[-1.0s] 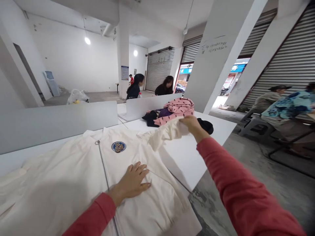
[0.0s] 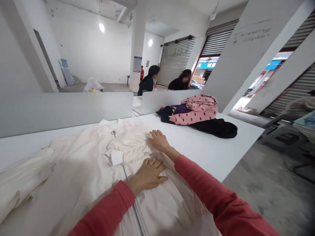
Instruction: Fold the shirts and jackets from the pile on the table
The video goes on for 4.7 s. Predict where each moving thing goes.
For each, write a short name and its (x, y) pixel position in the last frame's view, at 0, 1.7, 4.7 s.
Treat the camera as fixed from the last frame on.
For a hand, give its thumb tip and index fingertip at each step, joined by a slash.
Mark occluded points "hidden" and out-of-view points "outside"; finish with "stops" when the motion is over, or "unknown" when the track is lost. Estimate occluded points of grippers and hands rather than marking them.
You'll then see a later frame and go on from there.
cream zip-up jacket: (116, 177) (119, 190) (125, 184)
left hand: (167, 179)/(166, 169) (77, 94)/(78, 97) (74, 162)/(65, 152)
right hand: (148, 140)/(148, 135) (139, 152)/(138, 146) (159, 137)/(156, 135)

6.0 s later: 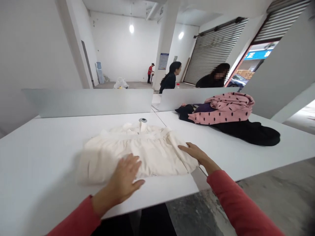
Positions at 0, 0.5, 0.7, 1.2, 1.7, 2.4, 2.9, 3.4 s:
cream zip-up jacket: (138, 154) (126, 147) (110, 155) (104, 156) (113, 155) (109, 155) (108, 156) (112, 156)
left hand: (139, 180)/(138, 163) (148, 187)/(144, 168) (143, 185)/(140, 177) (116, 163)/(123, 161) (95, 170)/(91, 159) (91, 154)/(85, 154) (92, 152)/(90, 160) (95, 153)/(97, 154)
right hand: (179, 147)/(183, 146) (140, 117)/(141, 115) (97, 139)/(100, 134) (109, 142)/(109, 136) (108, 162)/(111, 150) (134, 150)/(138, 145) (133, 151)/(138, 144) (136, 150)/(139, 143)

